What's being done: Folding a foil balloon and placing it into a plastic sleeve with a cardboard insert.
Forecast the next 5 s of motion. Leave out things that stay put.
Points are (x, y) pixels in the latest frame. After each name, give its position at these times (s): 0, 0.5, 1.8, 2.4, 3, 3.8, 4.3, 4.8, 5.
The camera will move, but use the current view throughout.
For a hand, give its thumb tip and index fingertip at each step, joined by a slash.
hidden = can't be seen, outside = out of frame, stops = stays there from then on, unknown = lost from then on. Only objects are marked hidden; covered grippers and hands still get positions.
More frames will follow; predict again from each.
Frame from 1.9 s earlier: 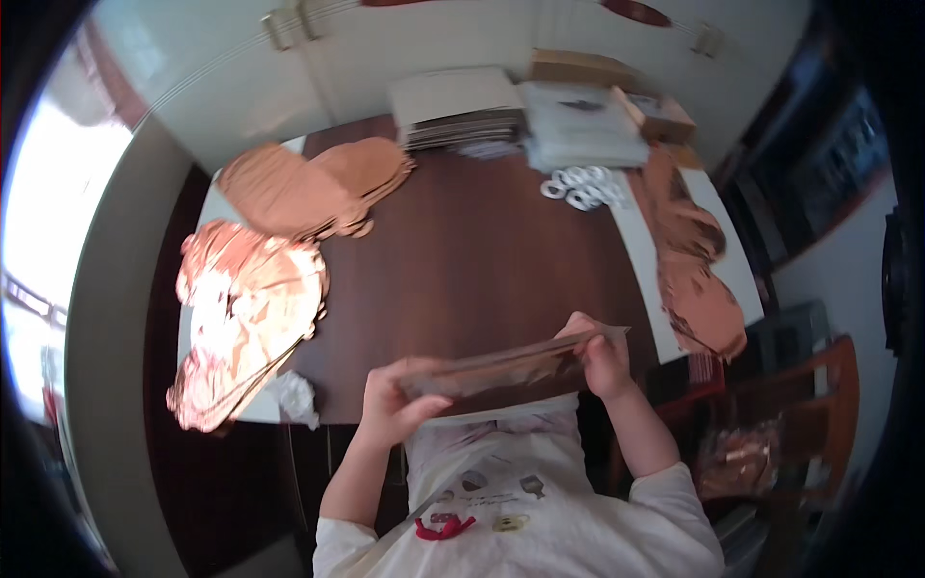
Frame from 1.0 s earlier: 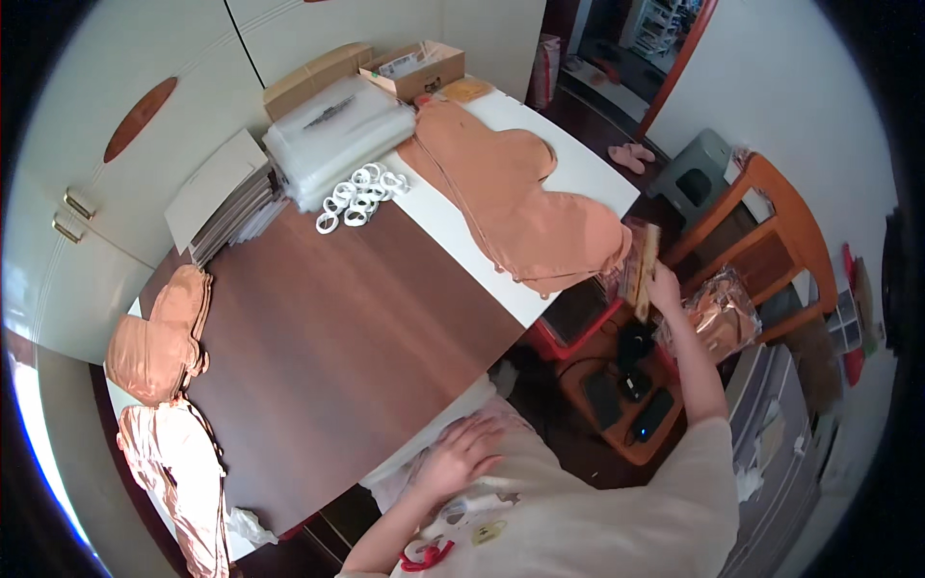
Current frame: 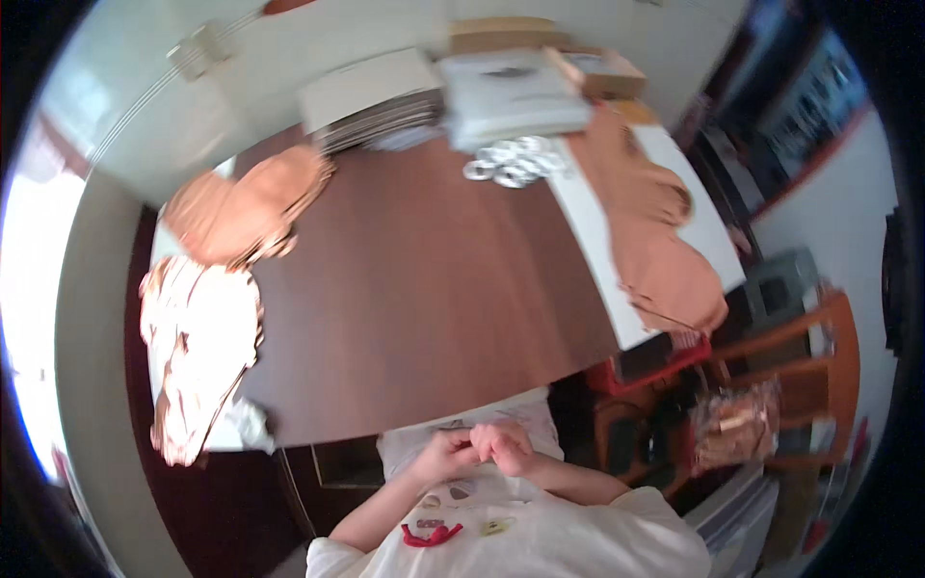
rose gold letter A foil balloon: (202, 344) (202, 344) (202, 344) (189, 355) (121, 372) (181, 367) (278, 302) (390, 309) (395, 307)
left hand: (485, 451)/(487, 449) (353, 464)/(338, 467) (277, 432)/(267, 423) (237, 376)/(229, 364) (77, 406)/(84, 411) (68, 456)/(49, 416) (162, 231)/(173, 231) (333, 230)/(317, 222) (347, 233)/(324, 208)

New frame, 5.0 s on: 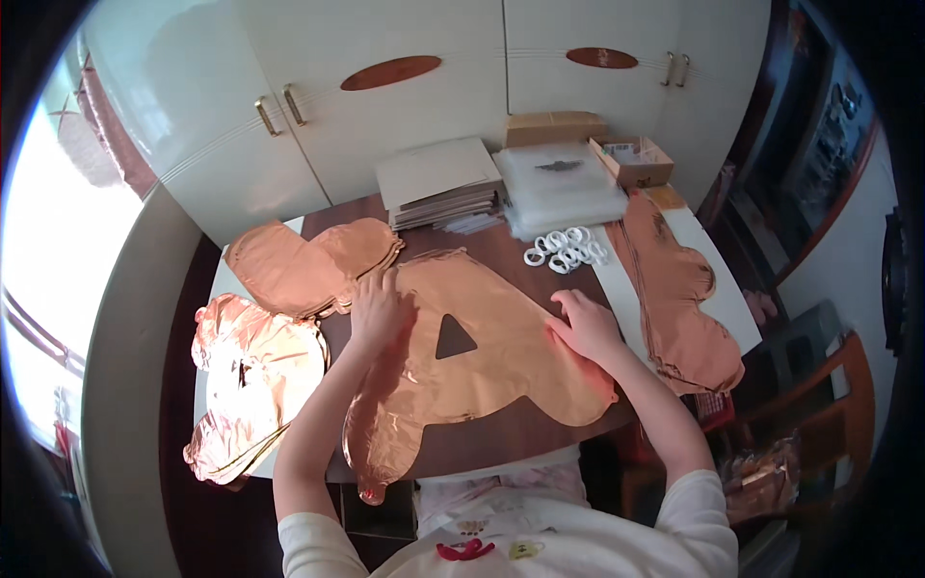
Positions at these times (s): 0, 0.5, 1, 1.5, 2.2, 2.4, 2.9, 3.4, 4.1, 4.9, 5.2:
rose gold letter A foil balloon: (460, 367) (473, 346) (492, 341) (492, 341) (492, 341) (492, 341) (492, 341) (492, 341) (389, 413) stops
rose gold letter F foil balloon: (676, 296) (678, 293) (675, 296) (672, 294) (770, 231) (817, 262) (624, 338) (479, 354) (481, 364) (487, 356) (487, 356)
left hand: (412, 301)/(393, 276) (456, 329)/(445, 283) (619, 334)/(626, 310) (639, 337)/(651, 310) (630, 337)/(640, 321) (652, 342)/(661, 325) (591, 253)/(576, 241) (409, 311)/(399, 284) (454, 363)/(451, 315) (460, 352)/(453, 308) (463, 350)/(455, 306)
right hand: (551, 319)/(560, 304) (652, 310)/(660, 290) (660, 311)/(661, 306) (668, 305)/(667, 307) (800, 232)/(787, 230) (830, 233)/(822, 227) (602, 323)/(602, 315) (474, 378)/(478, 358) (543, 373)/(545, 320) (558, 378)/(555, 326) (557, 378)/(554, 328)

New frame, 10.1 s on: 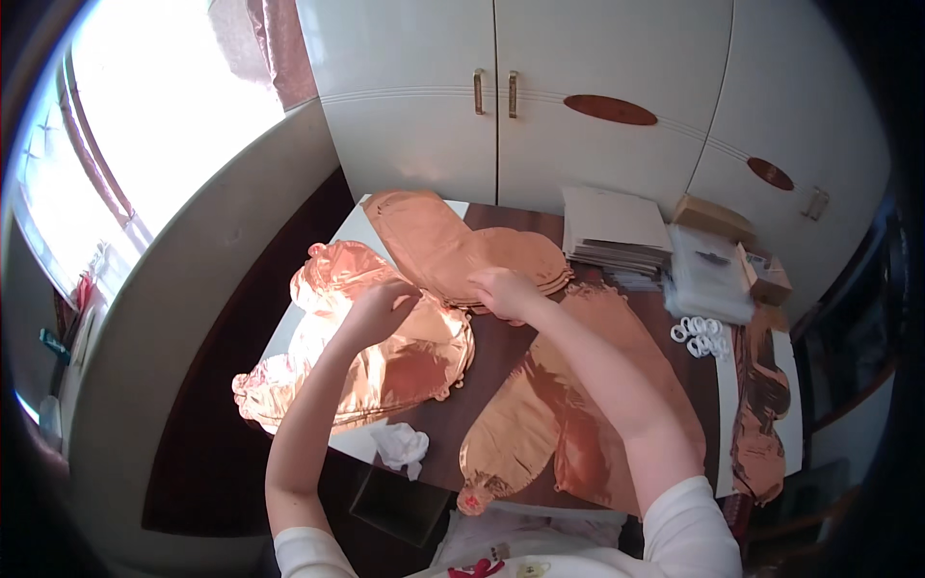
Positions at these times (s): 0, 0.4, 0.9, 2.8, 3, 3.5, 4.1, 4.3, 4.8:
rose gold letter L foil balloon: (455, 253) (456, 255) (461, 253) (575, 306) (598, 301) (681, 395) (624, 408) stops
left hand: (415, 300)/(417, 293) (431, 303)/(434, 294) (437, 289)/(441, 284) (529, 302)/(529, 289) (538, 294)/(540, 283) (586, 284)/(596, 276) (565, 326)/(580, 311) (557, 321)/(581, 299) (590, 399)/(588, 349)
right hand: (473, 290)/(470, 281) (477, 298)/(479, 297) (475, 287)/(478, 281) (652, 242)/(648, 236) (709, 246)/(705, 239) (680, 458)/(684, 448) (580, 489)/(585, 489) (572, 486)/(578, 490) (557, 481)/(567, 487)

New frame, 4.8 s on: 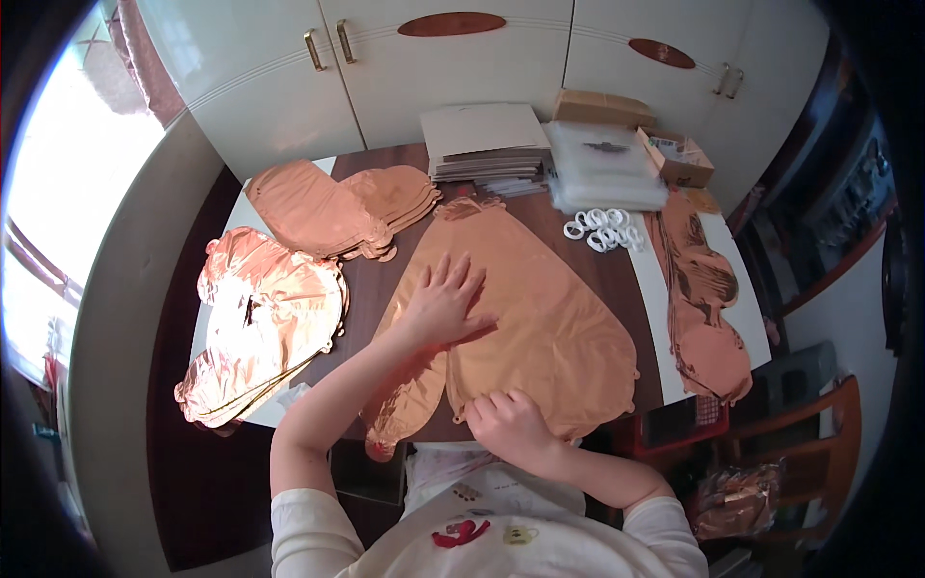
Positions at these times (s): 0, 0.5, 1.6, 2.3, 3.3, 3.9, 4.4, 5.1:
rose gold letter F foil balloon: hidden hidden hidden (540, 276) (508, 287) (512, 287) (514, 274) (522, 286)
rose gold letter L foil balloon: (528, 325) (527, 326) (515, 332) (518, 336) (524, 352) stops
left hand: (491, 320)/(478, 268) (493, 324)/(485, 272) (491, 332)/(482, 271) (494, 340)/(489, 279) (495, 341)/(497, 289) (494, 341)/(493, 290) (528, 334)/(526, 308) (519, 297)/(519, 264)
right hand: (472, 414)/(485, 418) (472, 414)/(483, 417) (520, 316)/(528, 305) (546, 308)/(544, 284) (531, 309)/(523, 276) (531, 316)/(520, 261) (535, 329)/(520, 256) (532, 329)/(521, 248)

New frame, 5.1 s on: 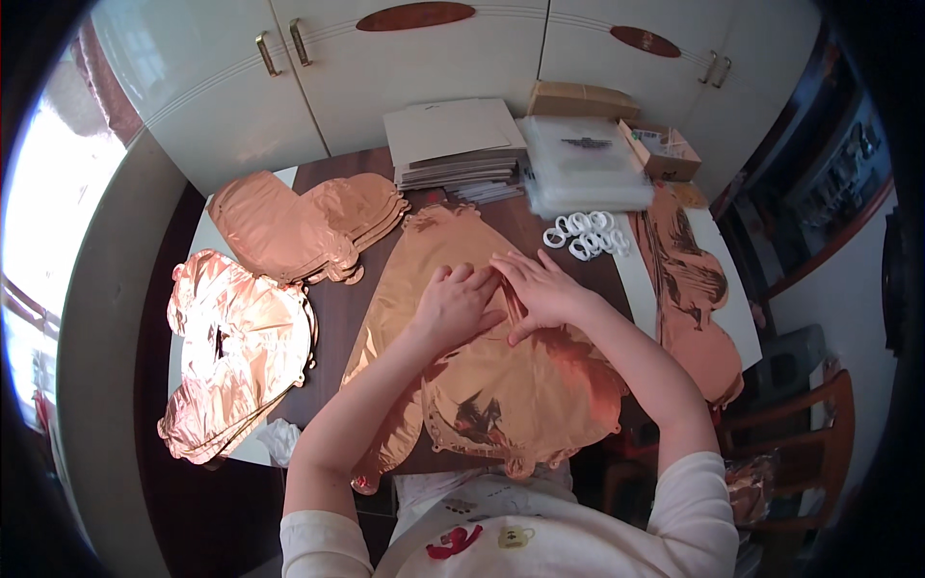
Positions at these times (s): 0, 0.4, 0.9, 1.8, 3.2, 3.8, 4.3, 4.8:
rose gold letter F foil balloon: (500, 306) (493, 312) (498, 313) (498, 313) (494, 406) (485, 400) (489, 391) (494, 392)
rose gold letter L foil balloon: (513, 368) (512, 371) (502, 376) (511, 368) (471, 291) (465, 288) stops
left hand: (498, 311)/(495, 276) (505, 338)/(492, 268) (503, 334)/(492, 268) (489, 390)/(501, 322) (468, 368)/(500, 320) (493, 374)/(501, 322) (484, 402)/(505, 319) (487, 404)/(503, 319)
right hand: (513, 343)/(497, 258) (510, 353)/(502, 305) (519, 377)/(512, 333) (534, 452)/(532, 404) (492, 457)/(488, 422) (489, 459)/(470, 438) (481, 468)/(465, 444) (525, 424)/(521, 394)

